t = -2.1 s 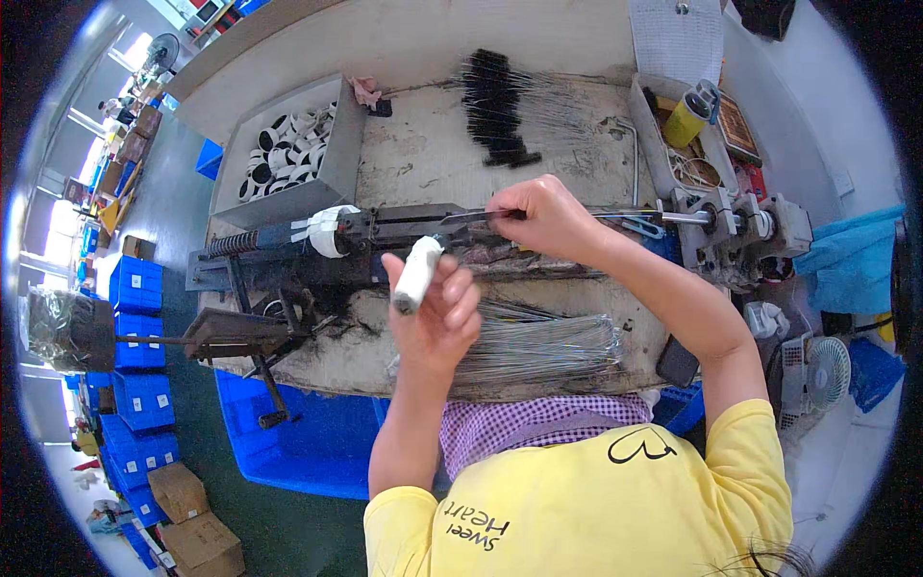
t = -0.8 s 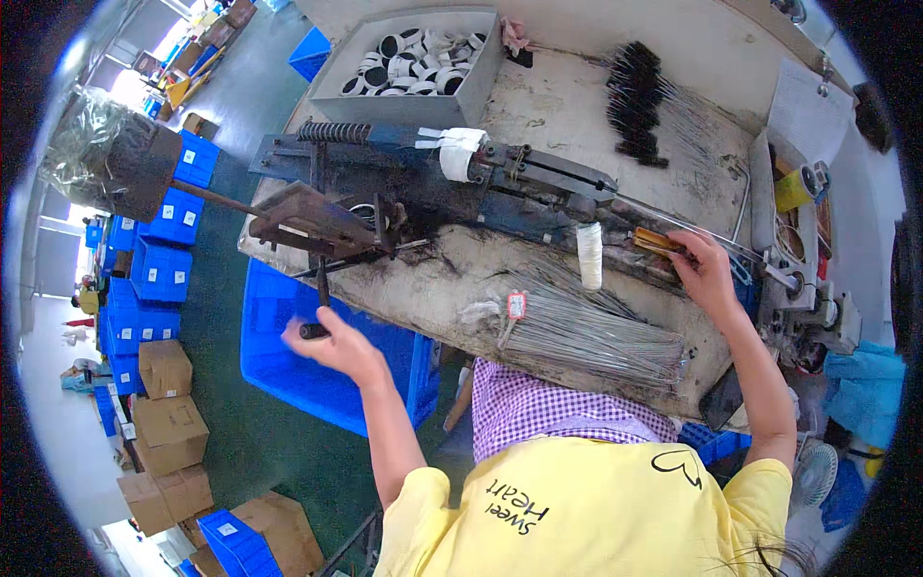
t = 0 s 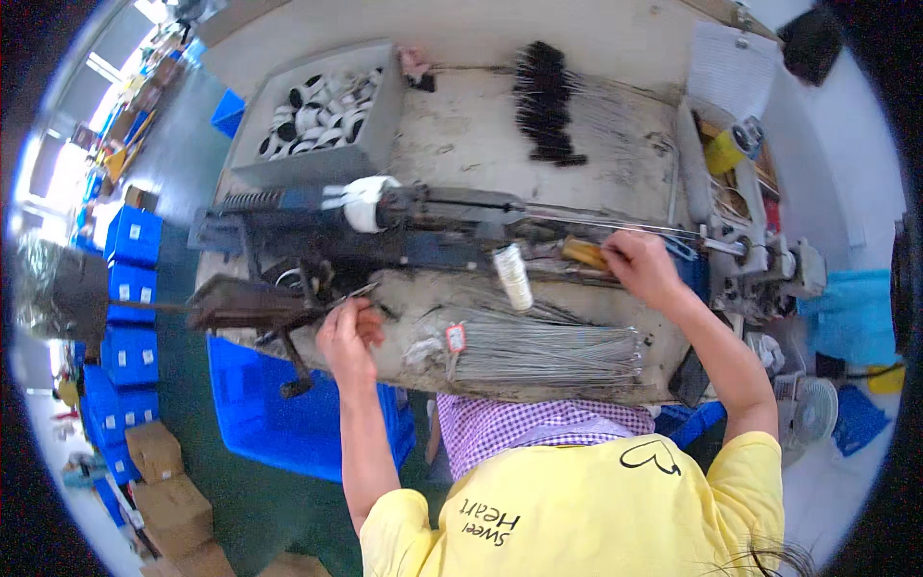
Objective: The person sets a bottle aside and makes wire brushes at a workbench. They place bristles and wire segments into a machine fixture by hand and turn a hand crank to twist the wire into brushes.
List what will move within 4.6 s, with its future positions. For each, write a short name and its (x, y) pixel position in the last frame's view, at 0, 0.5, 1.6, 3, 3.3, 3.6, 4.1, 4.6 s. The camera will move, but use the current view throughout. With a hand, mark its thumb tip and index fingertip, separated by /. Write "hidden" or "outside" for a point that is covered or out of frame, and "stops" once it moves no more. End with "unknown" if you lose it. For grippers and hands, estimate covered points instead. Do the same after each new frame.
flat metal blade: hidden (672, 175) (652, 141) hidden hidden hidden (602, 241) (633, 322)
orange bristle tray: (584, 252) (653, 196) (565, 219) (562, 217) (563, 215) (563, 215) (559, 215) (564, 224)
tuft of black bristles: (369, 293) (632, 232) (549, 219) (558, 218) (558, 217) (558, 217) (555, 217) (551, 213)
left hand: (345, 299)/(362, 304) (636, 243)/(641, 255) (563, 239)/(564, 212) (574, 249)/(559, 209) (573, 248)/(556, 206) (575, 252)/(550, 201) (572, 258)/(540, 203) (559, 259)/(540, 204)
right hand: (609, 253)/(609, 247) (669, 205)/(669, 191) (665, 173)/(667, 188) (615, 232)/(612, 225) (615, 235)/(609, 227) (619, 251)/(614, 247) (631, 231)/(625, 205) (651, 320)/(658, 300)

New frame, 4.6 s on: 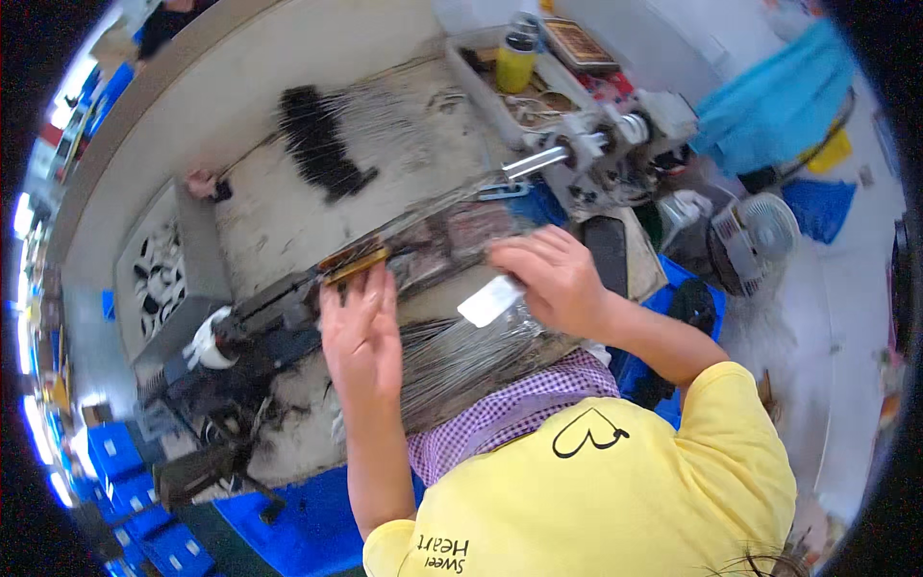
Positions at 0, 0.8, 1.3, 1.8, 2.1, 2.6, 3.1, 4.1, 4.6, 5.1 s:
white-wrapped clamp lever: (353, 319) (353, 319) (353, 319) (353, 319) (353, 319) (333, 308) (285, 360) (285, 360) (275, 364) (350, 331)
black hand crank: (273, 509) (273, 509) (273, 509) (246, 546) (265, 517) stops
flat metal blade: (490, 300) (572, 299) (608, 298) (670, 224) (714, 159) (388, 162) (380, 118) (360, 269) (332, 283) (377, 326)
orange bristle tray: (356, 263) (415, 256) (415, 256) (415, 256) (415, 256) (415, 256) (415, 256) (415, 256) (420, 252) (425, 248)
folded steel wire: (418, 218) (418, 218) (418, 218) (418, 218) (418, 218) (402, 196) (386, 173) (389, 185) (389, 185) hidden
folded steel wire: hidden hidden hidden (589, 295) (523, 134) (373, 175) (328, 143) (412, 227) (443, 207) (394, 231)
tuft of black bristles: (353, 257) (353, 257) (353, 257) (353, 257) (353, 257) (348, 232) (344, 211) (336, 216) stops
left hand: (373, 295)/(335, 253) (427, 370)/(411, 337) (321, 464)/(284, 459) (235, 530)/(236, 535) (257, 500)/(247, 511) (350, 286)/(369, 334) (361, 312)/(374, 252) (346, 310)/(378, 295) (257, 361)/(291, 359) (363, 351)/(342, 342)
right hand: (511, 284)/(501, 265) (607, 291)/(630, 263) (600, 300)/(613, 276) (624, 288)/(615, 284) (651, 176)/(648, 170) (419, 173)/(420, 163) (389, 149)/(387, 142) (381, 252)/(369, 244) (347, 266)/(338, 258) (387, 289)/(361, 291)

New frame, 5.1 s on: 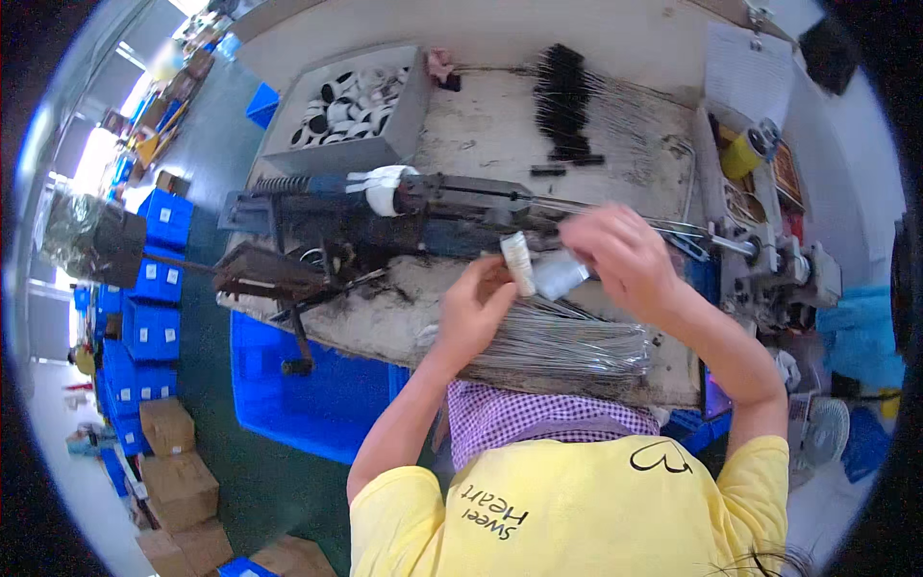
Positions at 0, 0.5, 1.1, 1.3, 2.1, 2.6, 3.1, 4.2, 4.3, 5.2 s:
flat metal blade: (560, 274) (635, 231) (699, 191) (678, 171) (615, 144) (588, 244) hidden (568, 229) (574, 220) (631, 292)
orange bristle tray: (602, 245) (605, 245) (675, 203) (660, 199) (582, 207) (574, 209) (573, 207) (573, 203) (573, 203) (576, 211)
tuft of black bristles: hidden (366, 283) (646, 227) (600, 210) (562, 208) (566, 209) stops
left hand: (506, 288)/(490, 269) (358, 282)/(373, 287) (643, 233)/(649, 245) (607, 216)/(619, 230) (571, 225)/(583, 210) (580, 248)/(574, 207) (585, 242)/(571, 200) (586, 246)/(565, 198) (586, 245)/(566, 199) (576, 247)/(566, 199)
right hand: (585, 252)/(570, 239) (627, 255)/(625, 239) (699, 207)/(703, 196) (677, 208)/(683, 204) (625, 182)/(622, 179) (623, 249)/(621, 240) (619, 220)/(619, 211) (613, 248)/(606, 246) (620, 225)/(614, 218) (658, 284)/(655, 269)

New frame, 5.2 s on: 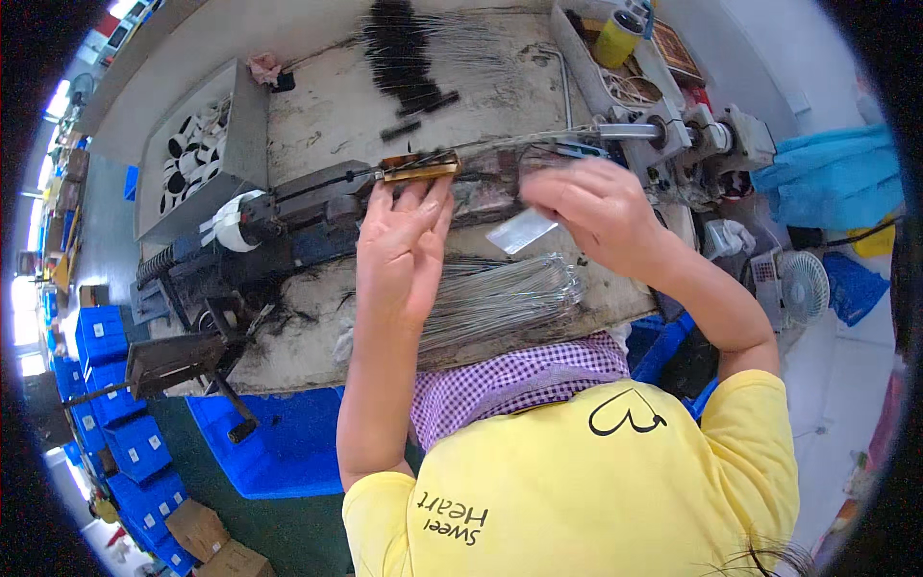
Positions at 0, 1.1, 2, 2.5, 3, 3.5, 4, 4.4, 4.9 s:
white-wrapped clamp lever: (391, 233) (391, 233) (391, 233) (408, 238) (349, 234) (326, 250) (326, 250) (321, 257) (382, 231)
flat metal blade: (521, 229) hidden hidden hidden (478, 96) (513, 143) (445, 165) (376, 185) (378, 174)
orange bristle tray: (420, 166) (481, 184) stops
folded steel wire: (498, 143) (498, 143) (498, 143) (498, 143) (473, 110) hidden hidden hidden hidden
folded steel wire: hidden (520, 291) (532, 209) (644, 99) (382, 59) (455, 142) (461, 152) (541, 132) (526, 139)
tuft of black bristles: (420, 160) (434, 156) (434, 156) (434, 156) (400, 123) hidden hidden hidden hidden
left hand: (437, 204)/(413, 156) (223, 412)/(203, 461) (307, 333)/(285, 308) (399, 259)/(387, 230) (311, 232)/(365, 250) (415, 144)/(413, 127) (419, 159)/(448, 152) (307, 248)/(359, 244) (409, 225)/(378, 220)
right hand: (550, 208)/(540, 194) (567, 300)/(560, 282) (622, 204)/(614, 197) (727, 97)/(718, 83) (497, 109)/(498, 94) (550, 101)/(532, 92) (492, 167)/(479, 155) (407, 175)/(402, 164) (411, 182)/(402, 169)

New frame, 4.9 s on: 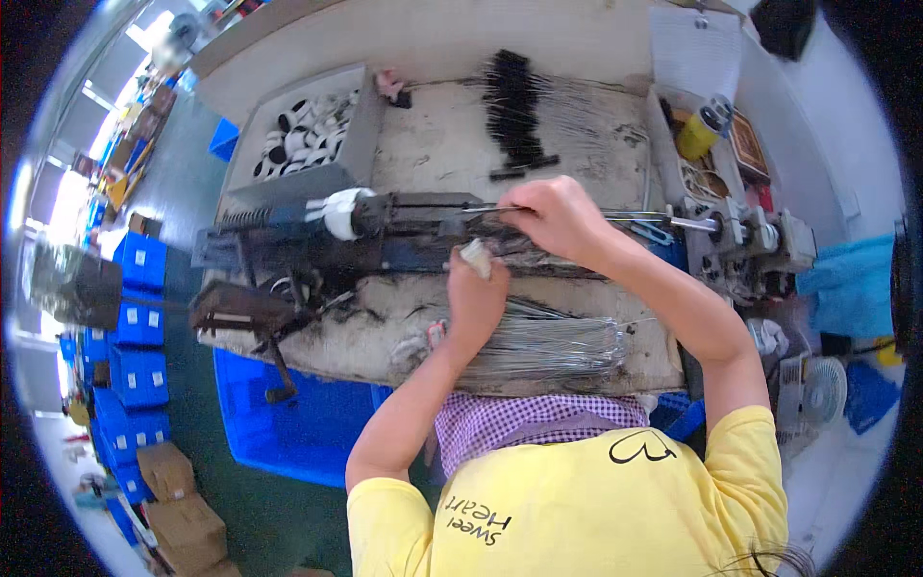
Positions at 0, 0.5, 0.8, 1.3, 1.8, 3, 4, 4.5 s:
flat metal blade: (486, 209) (553, 192) (594, 184) (656, 172) (546, 181) (518, 233) (547, 214) hidden
orange bristle tray: (564, 240) (559, 240) (567, 242) (640, 188) (556, 205) (528, 210) stops
folded steel wire: (620, 215) (558, 209) stops
tuft of black bristles: hidden hidden (345, 301) (577, 220) (533, 214) stops
left hand: (495, 260)/(467, 248) (333, 300)/(348, 305) (333, 301)/(349, 307) (579, 230)/(589, 237) (535, 218)/(549, 231) (544, 256)/(526, 208) (538, 247)/(520, 206) (539, 243)/(520, 203)
right hand: (513, 224)/(507, 211) (592, 247)/(589, 216) (593, 245)/(592, 238) (661, 194)/(663, 183) (576, 198)/(581, 189) (557, 243)/(553, 235) (584, 217)/(580, 213) (577, 218)/(571, 215)

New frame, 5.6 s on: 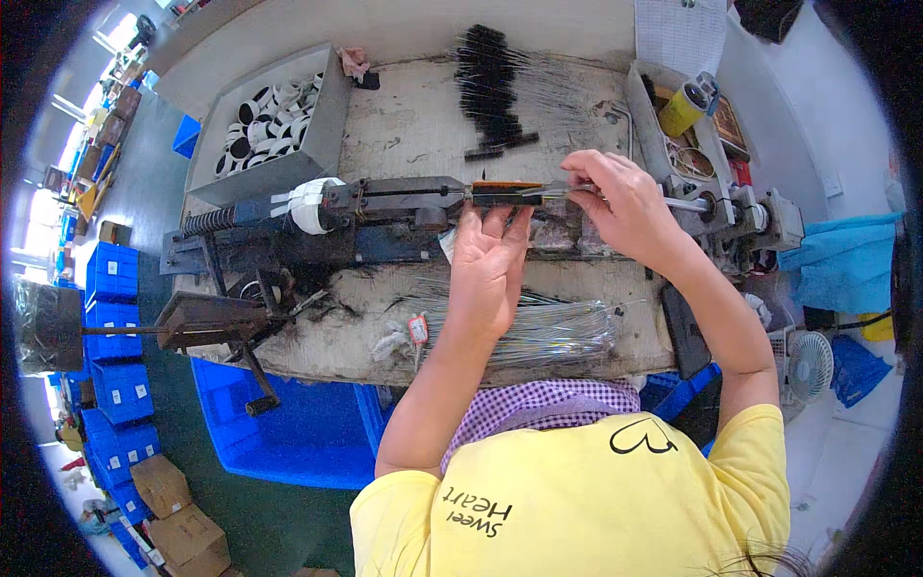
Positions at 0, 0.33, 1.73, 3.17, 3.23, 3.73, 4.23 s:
black hand crank: (261, 405) (261, 405) (223, 420) (252, 413) stops
flat metal blade: (548, 189) (551, 225) (714, 215) (482, 103) (492, 98) (663, 203) (473, 190)
orange bristle tray: (506, 192) (505, 194) (558, 229) (558, 229) (558, 229) (558, 229) hidden
folded steel wire: (558, 193) (558, 193) (558, 193) (519, 137) hidden hidden hidden
folded steel wire: hidden hidden (586, 228) hidden hidden (585, 189) (609, 196)
tuft of black bristles: (506, 198) (505, 200) (509, 189) (465, 135) (481, 159) stops
left hand: (523, 229)/(494, 186) (519, 235)/(492, 190) (219, 401)/(213, 410) (554, 292)/(550, 257) (560, 271)/(544, 235) (524, 172)/(548, 180) (428, 245)/(476, 247)
right hand: (582, 190)/(575, 167) (582, 209)/(570, 198) (709, 227)/(711, 217) (480, 128)/(483, 127) (486, 126)/(489, 124) (663, 196)/(658, 185) (501, 200)/(497, 191)

